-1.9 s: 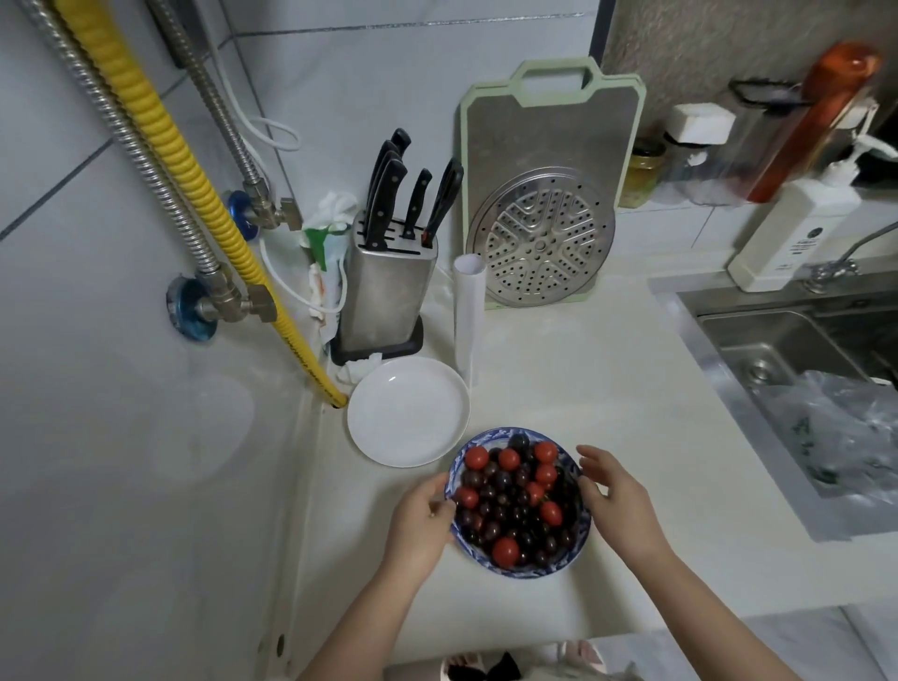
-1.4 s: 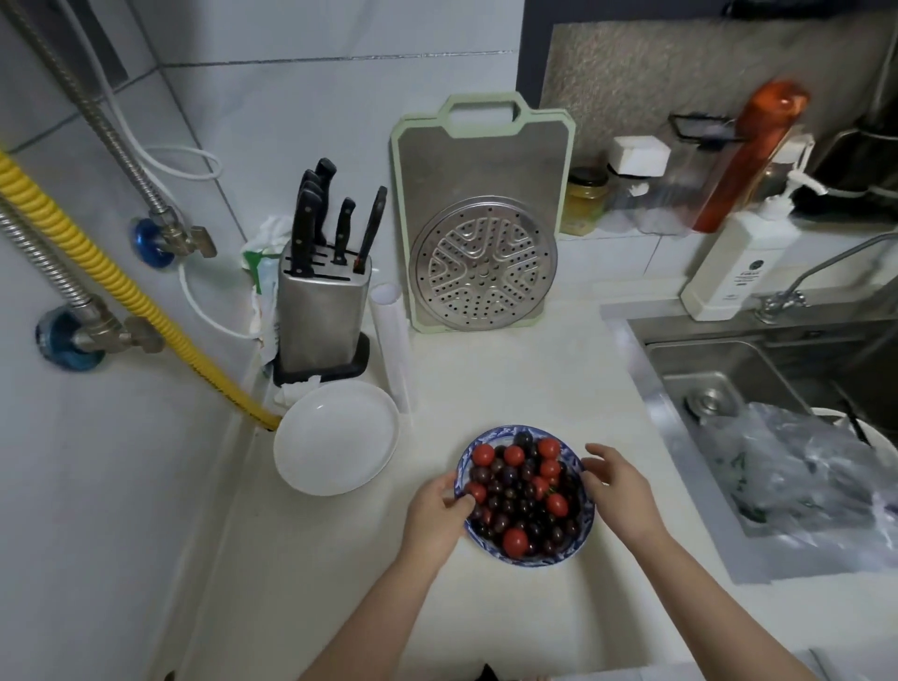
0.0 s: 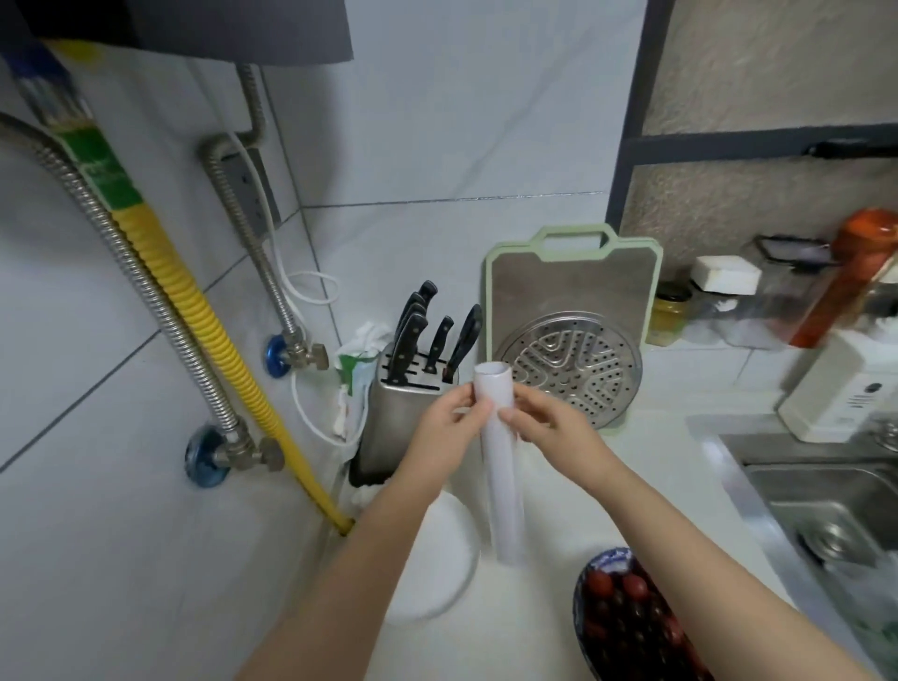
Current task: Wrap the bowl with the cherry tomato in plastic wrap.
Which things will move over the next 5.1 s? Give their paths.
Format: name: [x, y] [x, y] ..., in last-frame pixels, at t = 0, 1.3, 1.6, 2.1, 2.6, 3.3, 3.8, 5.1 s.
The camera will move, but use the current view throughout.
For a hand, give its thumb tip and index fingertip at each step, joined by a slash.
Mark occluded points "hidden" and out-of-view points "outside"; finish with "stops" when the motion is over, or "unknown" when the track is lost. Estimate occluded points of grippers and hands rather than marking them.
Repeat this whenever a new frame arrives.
roll of plastic wrap: [501, 463] [704, 508] [763, 528] [738, 570] [652, 517] [570, 470] [560, 446] [565, 471]
left hand: [492, 400]/[498, 389] [733, 449]/[727, 425] [790, 460]/[780, 443] [793, 522]/[771, 494] [626, 456]/[620, 447] [653, 502]/[610, 444] [641, 478]/[600, 426] [644, 503]/[593, 459]
right hand: [501, 411]/[489, 386] [742, 486]/[763, 470] [836, 512]/[812, 483] [816, 569]/[827, 558] [815, 628]/[763, 540] [748, 530]/[743, 512] [741, 513]/[740, 497] [774, 530]/[775, 554]

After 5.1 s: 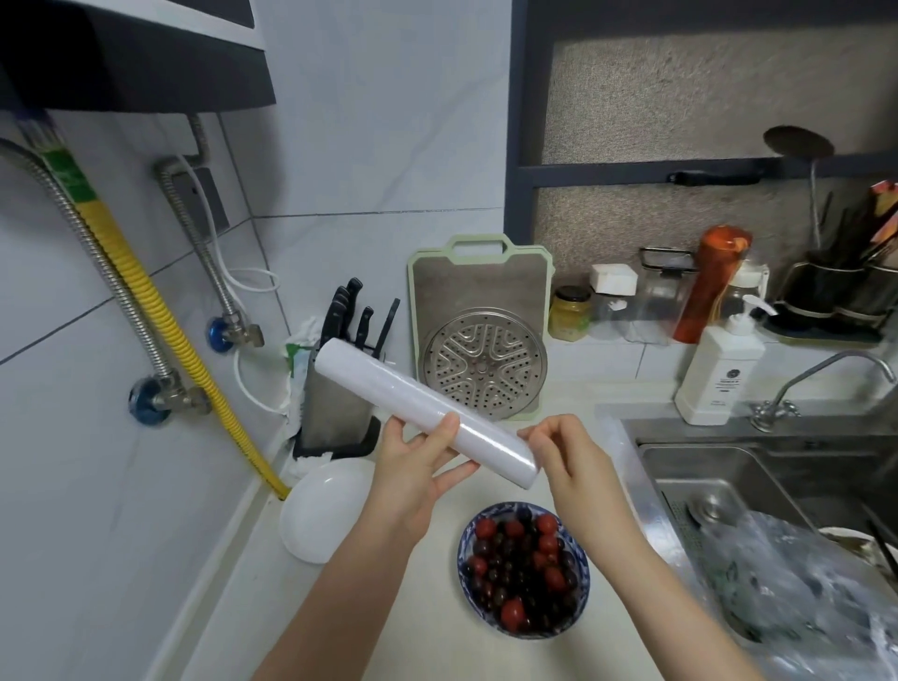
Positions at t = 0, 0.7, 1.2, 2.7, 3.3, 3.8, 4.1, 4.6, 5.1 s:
roll of plastic wrap: [427, 413] [467, 460] [495, 526] [490, 519] [479, 519] [488, 525] [509, 534] [536, 551] [544, 585]
sheet of clear plastic wrap: hidden hidden hidden [520, 554] [509, 546] [519, 550] [539, 561] [568, 554] [576, 572]
left hand: [457, 420]/[437, 398] [494, 471]/[462, 431] [517, 524]/[511, 497] [490, 455]/[510, 466] [495, 464]/[505, 480] [516, 465]/[515, 481] [529, 466]/[523, 484] [531, 490]/[555, 510] [562, 520]/[540, 532]
right hand: [535, 432]/[529, 445] [509, 490]/[510, 499] [515, 525]/[522, 536] [512, 454]/[520, 455] [508, 446]/[516, 447] [515, 452]/[515, 465] [538, 461]/[531, 473] [557, 494]/[551, 506] [588, 515]/[583, 537]

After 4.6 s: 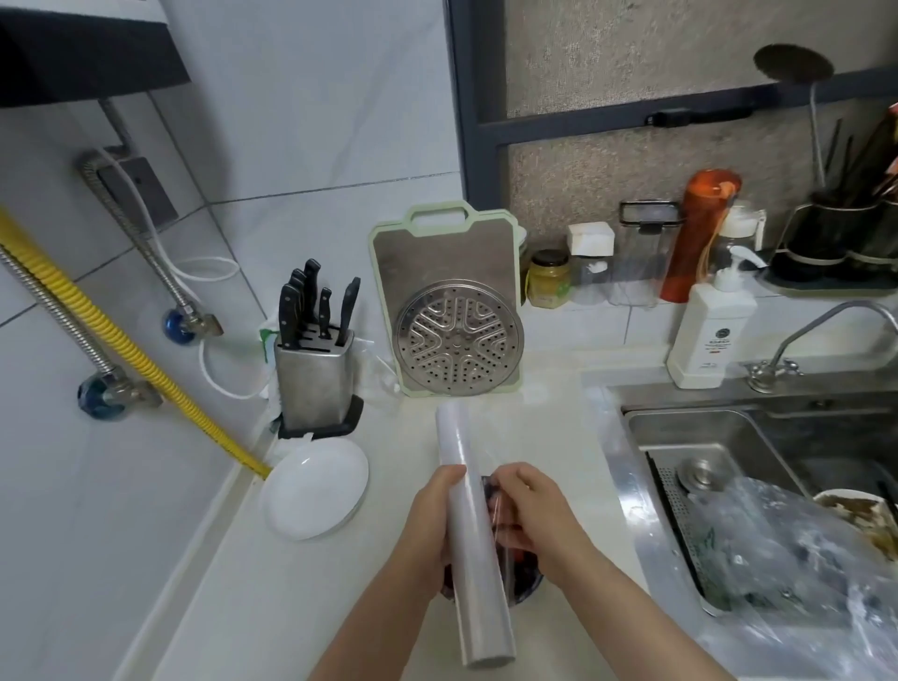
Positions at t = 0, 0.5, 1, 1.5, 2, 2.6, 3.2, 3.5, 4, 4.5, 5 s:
roll of plastic wrap: [471, 531] [483, 563] [462, 532] [420, 528] [415, 530] [407, 541] [402, 557] [402, 556] [405, 555] [404, 554] [392, 559]
sheet of clear plastic wrap: [502, 534] [519, 549] [518, 534] [494, 538] [495, 538] [491, 537] [485, 542] [485, 542] [480, 541] [477, 540] [465, 539]
left hand: [466, 470]/[496, 489] [500, 499]/[487, 510] [491, 495]/[491, 504] [449, 497]/[441, 509] [438, 490]/[421, 501] [425, 496]/[406, 515] [416, 513]/[402, 532] [418, 512]/[401, 528] [418, 512]/[404, 528] [413, 512]/[404, 530] [400, 513]/[396, 536]
right hand: [495, 473]/[487, 486] [538, 491]/[530, 514] [567, 484]/[557, 499] [563, 503]/[552, 516] [573, 501]/[567, 516] [565, 498]/[565, 517] [539, 496]/[539, 513] [548, 496]/[558, 511] [522, 488]/[517, 475] [523, 479]/[522, 472] [427, 532]/[435, 491]

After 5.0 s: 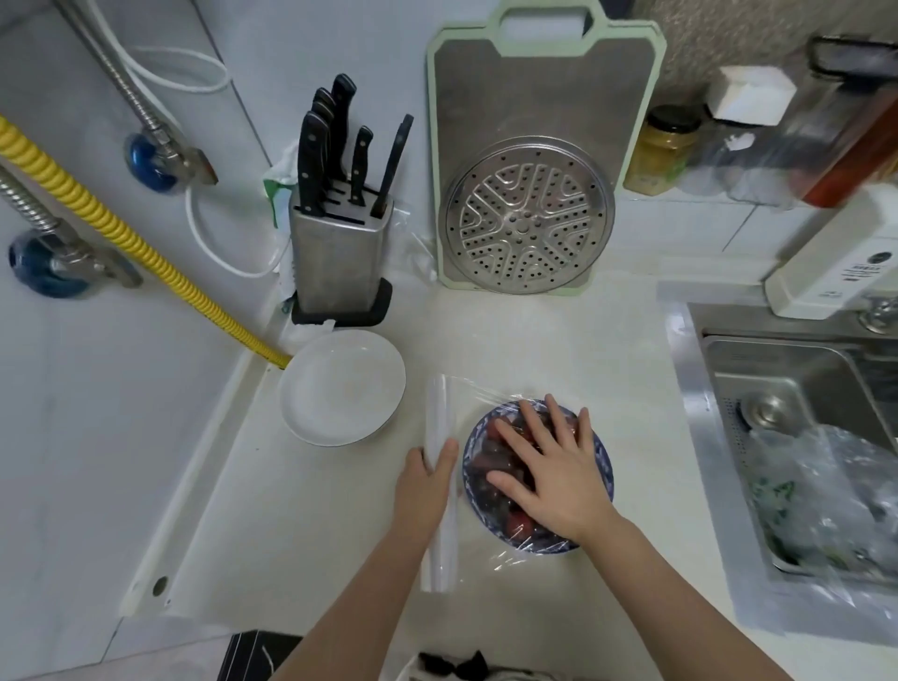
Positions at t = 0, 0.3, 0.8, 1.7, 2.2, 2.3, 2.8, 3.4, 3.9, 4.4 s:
roll of plastic wrap: [441, 483] [432, 484] [411, 484] [343, 482] [357, 393] [367, 398] [383, 399] [374, 406] stops
left hand: [452, 437]/[441, 455] [446, 441]/[433, 453] [433, 440]/[422, 452] [362, 447]/[359, 450] [387, 396]/[359, 379] [397, 403]/[368, 387] [417, 417]/[386, 399] [379, 471]/[358, 467] [455, 475]/[452, 481] [455, 478]/[458, 480]
right hand: [492, 469]/[496, 417] [449, 491]/[456, 436] [444, 495]/[449, 435] [444, 499]/[449, 431] [444, 504]/[448, 432] [443, 503]/[449, 432] [446, 503]/[450, 432] [447, 502]/[451, 430] [450, 501]/[450, 436] [456, 403]/[462, 399]

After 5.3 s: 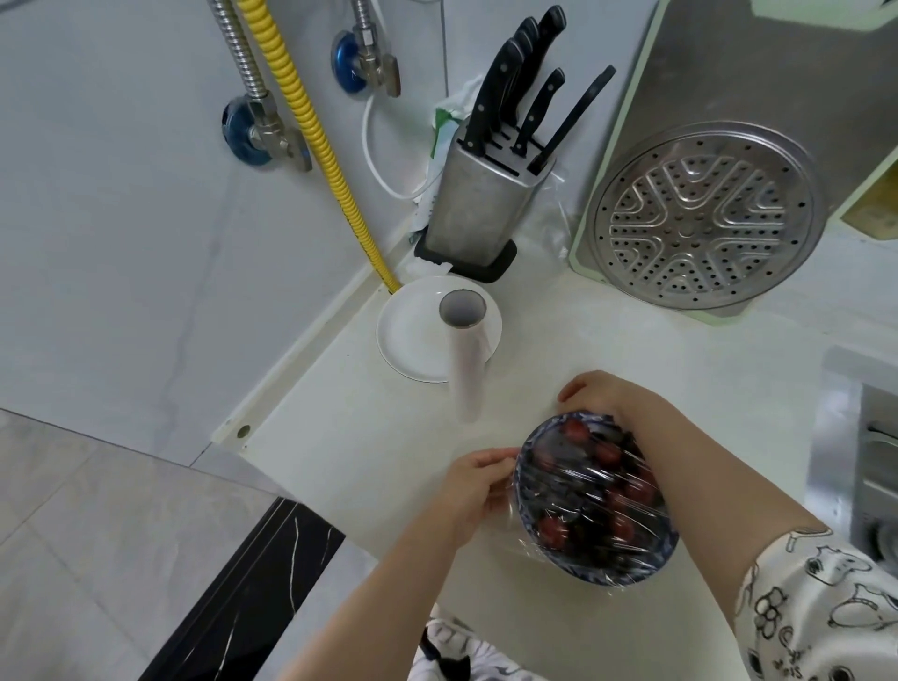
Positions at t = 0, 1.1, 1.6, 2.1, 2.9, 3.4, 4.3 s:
blue and white patterned bowl of cherry tomatoes: [595, 498] [602, 504] [601, 507] [610, 511] [606, 522] [601, 529] [604, 544]
sheet of clear plastic wrap: [591, 498] [599, 504] [598, 508] [603, 511] [604, 525] [597, 532] [606, 546]
left hand: [518, 465]/[530, 459] [592, 396]/[612, 417] [573, 396]/[602, 426] [575, 396]/[595, 412] [566, 410]/[591, 455] [533, 452]/[556, 478] [654, 468]/[655, 463]
right hand: [564, 415]/[559, 407] [637, 402]/[609, 415] [639, 432]/[634, 424] [686, 427]/[669, 417] [745, 474]/[683, 456] [725, 451]/[654, 448] [715, 541]/[704, 553]

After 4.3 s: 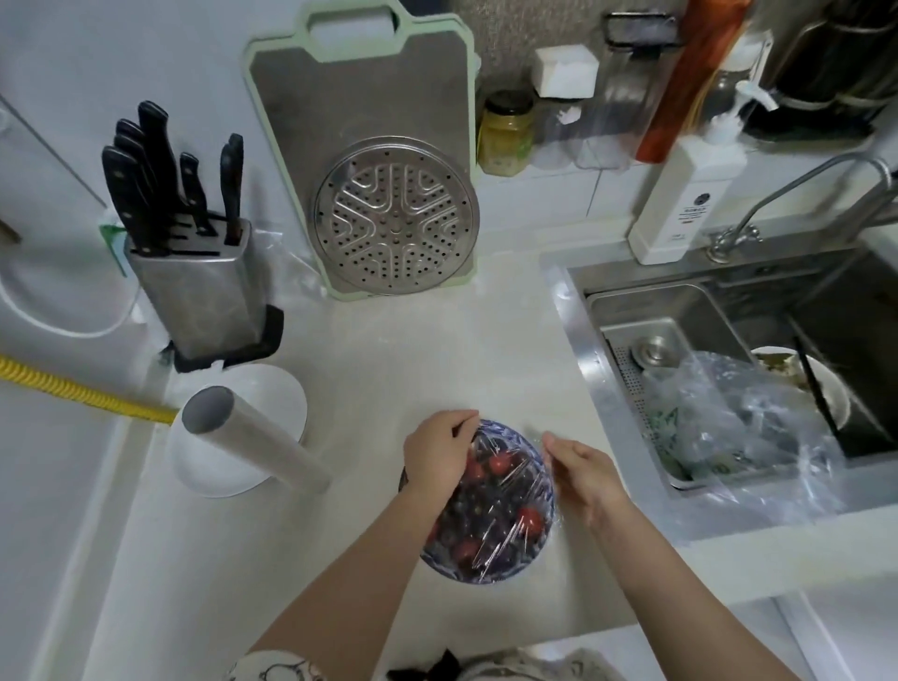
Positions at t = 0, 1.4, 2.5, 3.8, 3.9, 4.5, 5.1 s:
blue and white patterned bowl of cherry tomatoes: [477, 501] [489, 510] [484, 521] [500, 497] stops
sheet of clear plastic wrap: [480, 501] [490, 509] [484, 521] [500, 497] stops
left hand: [473, 417]/[476, 412] [509, 422]/[526, 420] [477, 422]/[486, 437] [440, 440]/[446, 449] [439, 443]/[444, 452] [450, 392]/[477, 411] [423, 394]/[469, 413]
right hand: [538, 438]/[538, 451] [553, 433]/[533, 433] [532, 442]/[527, 458] [555, 426]/[527, 439] [536, 420]/[521, 437] [525, 418]/[520, 430] [559, 406]/[550, 396]

